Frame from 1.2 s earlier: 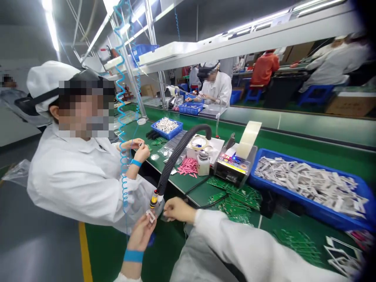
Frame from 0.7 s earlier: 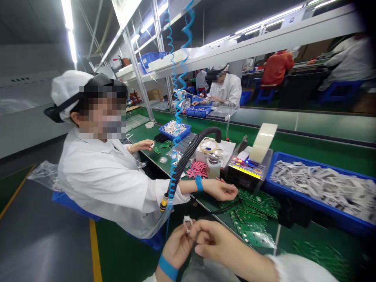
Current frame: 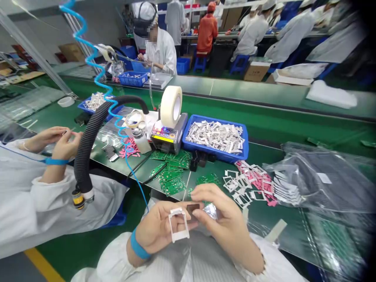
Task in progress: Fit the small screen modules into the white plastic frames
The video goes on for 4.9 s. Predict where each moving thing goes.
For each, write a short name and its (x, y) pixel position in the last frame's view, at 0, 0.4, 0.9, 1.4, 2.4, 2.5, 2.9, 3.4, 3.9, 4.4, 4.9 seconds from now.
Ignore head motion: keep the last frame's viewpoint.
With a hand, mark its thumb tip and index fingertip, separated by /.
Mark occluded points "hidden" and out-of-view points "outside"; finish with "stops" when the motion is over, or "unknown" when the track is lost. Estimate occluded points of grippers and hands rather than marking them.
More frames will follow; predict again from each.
white plastic frame: (179, 225) (184, 225) (187, 220) (180, 195) (164, 217) (168, 223) (178, 230) (179, 229) (173, 203) (172, 209) (175, 206)
small dark screen: (193, 209) (193, 205) (195, 203) (188, 190) (179, 201) (179, 202) (185, 206) (186, 206) (187, 195) (187, 202) (175, 206)
left hand: (174, 223)/(188, 218) (183, 221)/(193, 215) (187, 216)/(197, 211) (175, 193)/(185, 189) (159, 214)/(176, 213) (168, 220)/(180, 217) (176, 239)/(190, 219) (177, 235)/(192, 220) (169, 200)/(181, 199) (167, 201)/(183, 203) (168, 203)/(185, 201)
right hand: (194, 206)/(191, 202) (201, 196)/(200, 202) (199, 195)/(198, 202) (225, 208)/(228, 219) (188, 217)/(183, 189) (189, 203)/(187, 193) (193, 195)/(192, 202) (191, 197)/(191, 203) (229, 204)/(230, 211) (191, 208)/(188, 192) (183, 209)/(179, 198)

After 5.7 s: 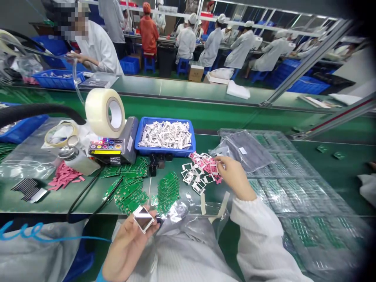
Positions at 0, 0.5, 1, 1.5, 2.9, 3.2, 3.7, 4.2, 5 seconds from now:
white plastic frame: (143, 219) (144, 221) (142, 218) (113, 253) (138, 244) (131, 242) (130, 215) (145, 212) (144, 216)
small dark screen: (143, 220) (144, 221) (142, 218) (113, 253) (138, 244) (131, 242) hidden hidden hidden
white backlight panel: hidden hidden (197, 166) (130, 235) (159, 222) (147, 221) (132, 215) (145, 209) (144, 216)
left hand: (137, 219)/(145, 205) (138, 218)/(146, 208) (133, 220)/(145, 206) (105, 246)/(129, 232) (129, 240)/(152, 230) (124, 234)/(146, 223) (129, 220)/(135, 201) (141, 207)/(148, 199) (136, 219)/(148, 204)
right hand: (218, 161)/(212, 159) (214, 155)/(217, 152) (195, 166)/(189, 161) (138, 230)/(128, 237) (168, 220)/(158, 214) (152, 220)/(142, 217) (136, 217)/(130, 214) (155, 216)/(154, 195) (193, 194)/(194, 196)

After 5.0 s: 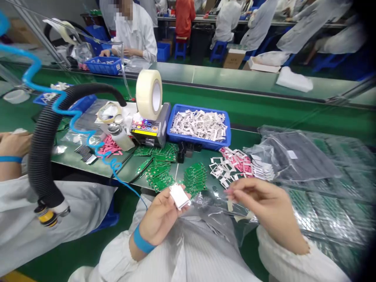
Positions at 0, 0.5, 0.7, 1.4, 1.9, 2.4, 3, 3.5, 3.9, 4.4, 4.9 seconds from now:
white plastic frame: (179, 197) (167, 200) (161, 194) (156, 198) (115, 193) (76, 215) (141, 197) (145, 199) (144, 191) (167, 210) (160, 204)
small dark screen: hidden hidden hidden hidden (116, 194) (76, 215) (142, 198) (145, 199) hidden hidden hidden
white backlight panel: (179, 196) (167, 198) (161, 192) (156, 195) hidden hidden hidden hidden hidden (167, 210) (160, 204)
pink connector strip: (229, 192) (177, 202) (166, 203) hidden hidden hidden hidden hidden hidden hidden (163, 212)
left hand: (173, 196)/(181, 186) (162, 201)/(173, 188) (157, 195)/(165, 184) (150, 209)/(149, 199) (110, 197)/(108, 188) (71, 218)/(72, 206) (137, 198)/(146, 190) (140, 201)/(143, 189) (145, 192)/(148, 188) (164, 209)/(170, 192) (154, 203)/(160, 192)
right hand: (233, 188)/(232, 190) (182, 196)/(178, 204) (176, 195)/(169, 195) (159, 198)/(159, 194) (147, 153)/(147, 156) (153, 137)/(152, 139) (142, 204)/(146, 211) (151, 189)/(153, 196) (145, 232)/(139, 202) (173, 214)/(166, 217) (189, 170)/(199, 165)

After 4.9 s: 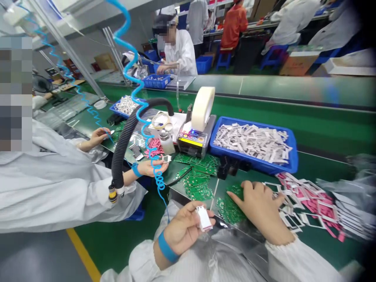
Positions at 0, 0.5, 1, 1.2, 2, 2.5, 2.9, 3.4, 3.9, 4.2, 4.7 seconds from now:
white plastic frame: (203, 218) (193, 212) (192, 210) (193, 211) (182, 220) (182, 210) (182, 195) (190, 202) (202, 207) (207, 203) (215, 210)
white backlight panel: (204, 218) (194, 212) (193, 210) (194, 211) (183, 220) (183, 210) (190, 209) (197, 207) (203, 206) (207, 203) hidden
pink connector strip: (207, 228) (195, 221) (194, 219) (195, 221) (187, 230) (187, 219) (193, 217) (199, 216) (204, 215) (207, 213) hidden
green circuit board: (236, 193) (236, 193) (236, 193) (236, 193) (236, 193) (236, 193) (234, 192) (237, 194) (228, 194) (216, 195) (232, 201)
left hand: (199, 215)/(203, 205) (189, 208)/(193, 201) (188, 206)/(194, 200) (188, 209)/(195, 200) (176, 222)/(186, 204) (178, 214)/(181, 186) (192, 204)/(171, 178) (194, 205)/(182, 194) (198, 200)/(201, 198) (201, 197)/(207, 195) (216, 202)/(223, 197)
right hand: (232, 190)/(246, 187) (233, 189)/(241, 187) (232, 189)/(240, 188) stops

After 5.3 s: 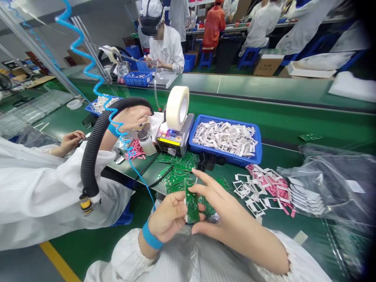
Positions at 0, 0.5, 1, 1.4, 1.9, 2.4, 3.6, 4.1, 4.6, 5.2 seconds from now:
green circuit board: (192, 201) (275, 148) (280, 124) (306, 133) (306, 133) (306, 133) hidden hidden hidden hidden
white plastic frame: hidden hidden hidden hidden (218, 223) (188, 225) (132, 239) (102, 218) (120, 223) (178, 240)
small dark screen: hidden hidden hidden hidden hidden hidden (126, 210) (103, 212) (127, 214) (194, 220)
left hand: (190, 206)/(199, 198) (205, 188)/(209, 179) (167, 195)/(166, 190) (188, 194)/(189, 190) (211, 220)/(214, 217) (188, 225)/(190, 213) (129, 233)/(133, 227) (106, 218)/(102, 214) unknown
right hand: (194, 223)/(190, 195) (242, 165)/(244, 161) (267, 128)/(271, 125) (275, 175)/(279, 173) (226, 230)/(222, 223) (214, 173)/(212, 166) (131, 207)/(129, 209) (102, 215)/(105, 210) (108, 230)/(105, 225) (198, 213)/(193, 212)

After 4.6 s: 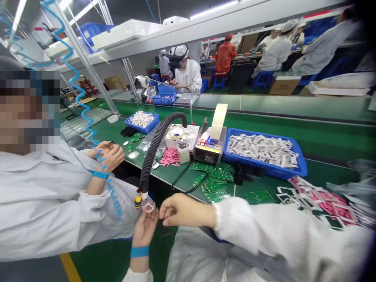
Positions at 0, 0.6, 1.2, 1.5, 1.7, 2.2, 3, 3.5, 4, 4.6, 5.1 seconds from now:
white plastic frame: (169, 223) (257, 228) (280, 232) (282, 230) (284, 228) (261, 211) (272, 226) (293, 241) (303, 248) (271, 215) (268, 219)
small dark screen: (177, 214) (266, 213) (277, 212) (277, 210) (281, 210) (270, 202) (289, 214) (292, 217) (296, 224) (287, 209) (280, 214)
right hand: (164, 225)/(161, 220) (265, 210)/(260, 208) (279, 204)/(283, 212) (279, 202)/(284, 213) (279, 202)/(284, 211) (296, 231)/(298, 240) (301, 229)/(279, 205) (294, 209)/(297, 215) (294, 212)/(301, 222) (295, 229)/(295, 231) (282, 220)/(281, 208)

